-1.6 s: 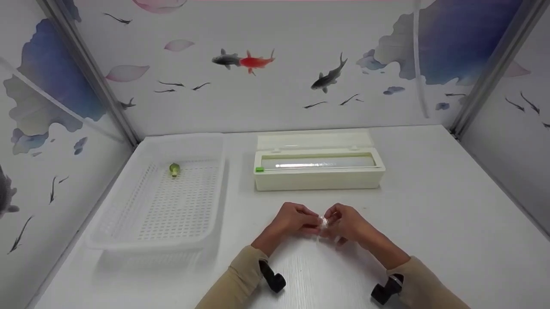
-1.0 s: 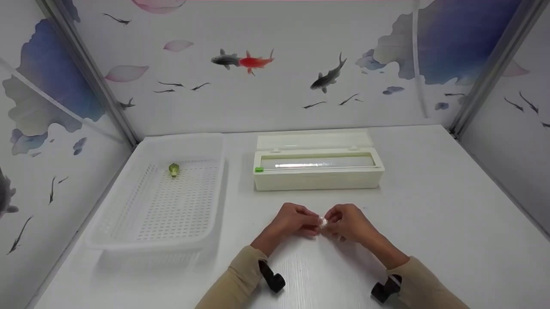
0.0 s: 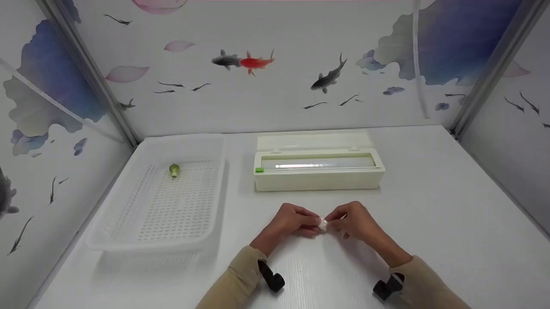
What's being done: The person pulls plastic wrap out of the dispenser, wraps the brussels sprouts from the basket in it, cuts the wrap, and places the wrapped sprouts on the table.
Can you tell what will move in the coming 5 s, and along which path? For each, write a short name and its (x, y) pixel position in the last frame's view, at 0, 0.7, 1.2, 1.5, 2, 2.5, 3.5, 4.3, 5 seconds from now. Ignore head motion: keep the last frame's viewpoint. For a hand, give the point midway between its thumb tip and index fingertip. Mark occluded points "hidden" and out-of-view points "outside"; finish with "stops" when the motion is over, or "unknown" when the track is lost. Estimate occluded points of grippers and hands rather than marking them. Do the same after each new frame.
brussels sprout in plastic wrap: (323, 225) (324, 222) (330, 214) (339, 207) (365, 193) (384, 196) (397, 207) stops
left hand: (323, 220) (323, 214) (331, 208) (343, 201) (363, 191) (385, 194) (393, 208) stops
right hand: (332, 224) (333, 220) (338, 210) (348, 208) (370, 193) (391, 193) (403, 204) (401, 199) (400, 197)

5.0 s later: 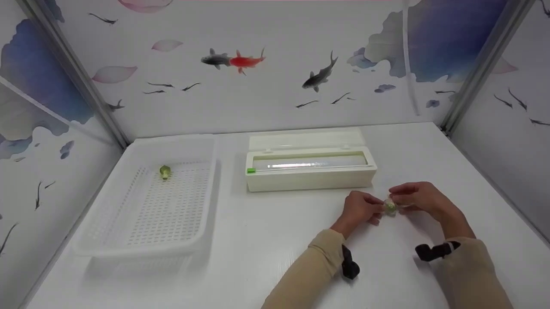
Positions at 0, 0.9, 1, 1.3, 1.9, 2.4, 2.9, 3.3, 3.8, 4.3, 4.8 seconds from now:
left hand: (386, 207) (364, 208) (355, 205) (332, 196) (284, 165) (266, 163) (266, 170) (266, 169) (266, 168) (265, 163) (264, 156)
right hand: (392, 195) (397, 187) (395, 184) (391, 177) (369, 165) (363, 159) (357, 166) stops

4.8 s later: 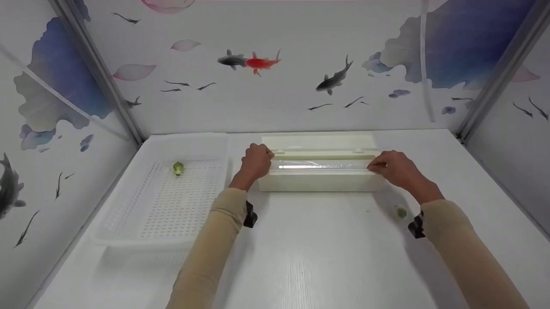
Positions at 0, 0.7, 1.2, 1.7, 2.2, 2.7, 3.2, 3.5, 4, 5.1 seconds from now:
clear plastic wrap sheet: (321, 164) (317, 163) (318, 161) (318, 157) (319, 156) (319, 152) (319, 146) (321, 143) (322, 133) (325, 119)
left hand: (276, 156) (276, 154) (275, 155) (274, 152) (274, 146) (273, 139) (272, 130) (271, 124) (270, 108) (270, 91)
right hand: (372, 171) (363, 167) (367, 165) (368, 156) (369, 149) (373, 142) (376, 132) (377, 126) (382, 110) (402, 88)

